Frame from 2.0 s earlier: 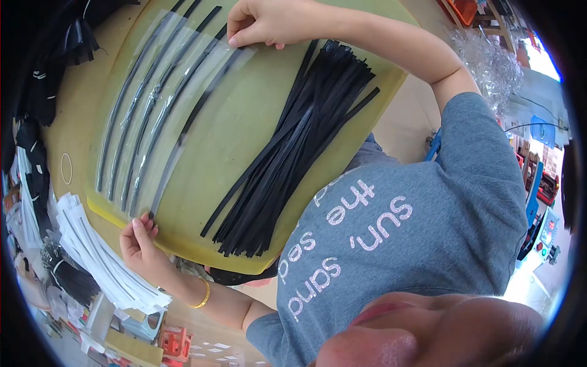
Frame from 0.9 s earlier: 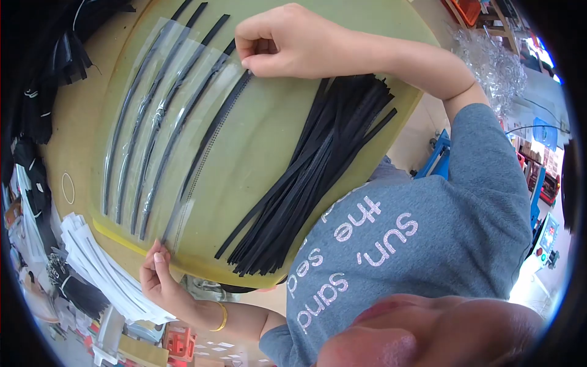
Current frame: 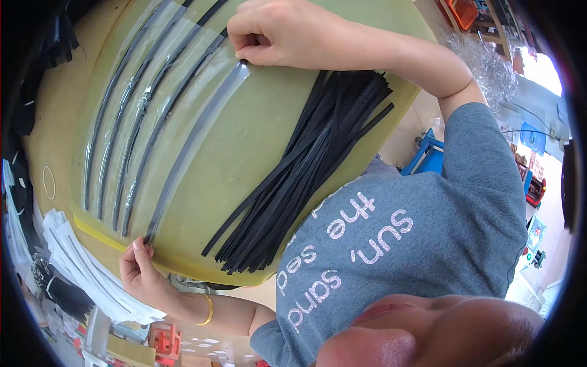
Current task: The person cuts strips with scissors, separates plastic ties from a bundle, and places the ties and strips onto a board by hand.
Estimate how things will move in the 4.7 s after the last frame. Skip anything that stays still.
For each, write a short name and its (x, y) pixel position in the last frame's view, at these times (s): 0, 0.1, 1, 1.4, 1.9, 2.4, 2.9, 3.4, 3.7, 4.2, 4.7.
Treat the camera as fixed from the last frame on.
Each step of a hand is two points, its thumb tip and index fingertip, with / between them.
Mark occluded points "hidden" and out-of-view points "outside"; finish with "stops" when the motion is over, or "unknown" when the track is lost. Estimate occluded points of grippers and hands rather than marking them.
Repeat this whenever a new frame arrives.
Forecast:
clear printed film strip: (186, 150) (185, 152) (186, 173) (153, 215) (148, 224) (145, 247) (142, 263) (140, 260) (143, 256) (161, 203) (178, 216)
bundle of black strips: (301, 170) (301, 170) (301, 170) (301, 170) (301, 170) (301, 170) (301, 170) (301, 170) (301, 170) (301, 170) (279, 185)
left hand: (133, 239)/(138, 239) (135, 242)/(140, 242) (133, 211)/(141, 217) (130, 247)/(138, 249) (130, 245)/(138, 248) (128, 243)/(138, 251) (130, 246)/(137, 249) (131, 246)/(131, 246) (130, 243)/(128, 250) (144, 237)/(137, 234) (214, 251)/(203, 248)
right hand: (239, 51)/(246, 42) (243, 54)/(250, 44) (239, 75)/(198, 102) (254, 71)/(212, 106) (253, 78)/(206, 112) (254, 209)/(174, 207) (229, 243)/(152, 240) (236, 238)/(158, 234) (221, 244)/(155, 237) (196, 127)/(185, 121) (322, 138)/(315, 125)

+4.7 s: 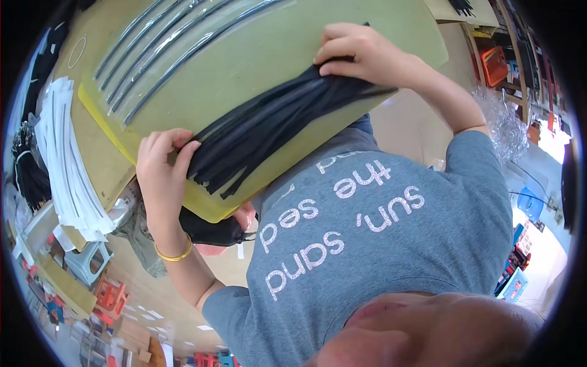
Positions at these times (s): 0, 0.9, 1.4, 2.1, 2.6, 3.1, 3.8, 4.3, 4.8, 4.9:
bundle of black strips: (275, 117) (264, 45) (352, 9) (485, 6) stops
single black strip: hidden hidden (245, 30) (255, 58) (245, 41) stops
clear printed film strip: hidden hidden hidden hidden hidden (87, 128) (182, 140) (229, 11) outside outside
white backing paper strip: hidden hidden hidden hidden hidden (86, 135) (181, 161) (175, 178) hidden hidden
small bunch of black strips: hidden hidden (250, 39) (280, 76) (288, 95) stops
translucent yellow-green board: (248, 69) (254, 61) (266, 45) stops
left hand: (191, 144)/(184, 134) (186, 143)/(146, 100) unknown
right hand: (325, 69)/(322, 58) (287, 46)/(275, 27) unknown

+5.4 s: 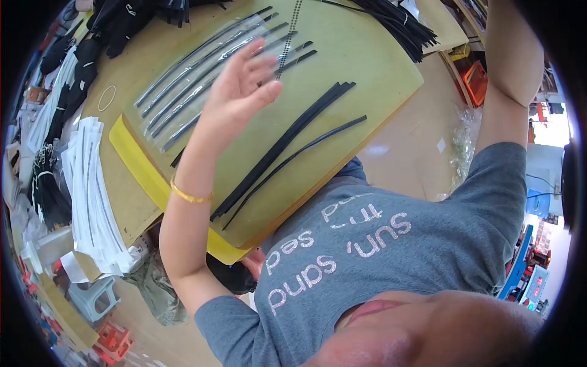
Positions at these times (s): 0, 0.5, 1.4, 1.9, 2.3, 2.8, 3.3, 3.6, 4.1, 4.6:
single black strip: (295, 61) (295, 61) (295, 61) (295, 61) (295, 61) (295, 61) (295, 61) (295, 61) (199, 136) (209, 133)
clear printed film strip: (291, 35) (258, 64) (242, 111) (242, 111) (235, 118) (229, 124) (215, 137) (210, 142) (212, 142) (212, 135)
left hand: (275, 80)/(257, 47) (160, 156)/(159, 153) (170, 160)/(171, 166) (172, 164)/(172, 168) (170, 165)/(170, 169) (172, 166)/(171, 170) (171, 164)/(170, 165) (171, 165)/(170, 165) (174, 164)/(170, 164) (171, 164)/(163, 158)
right hand: (429, 0)/outside (332, 6)/(331, 6) (299, 58)/(299, 53) (301, 59)/(300, 55) (296, 59)/(278, 43) (297, 84)/(262, 93) (260, 134)/(227, 126) (261, 158)/(217, 135) unknown

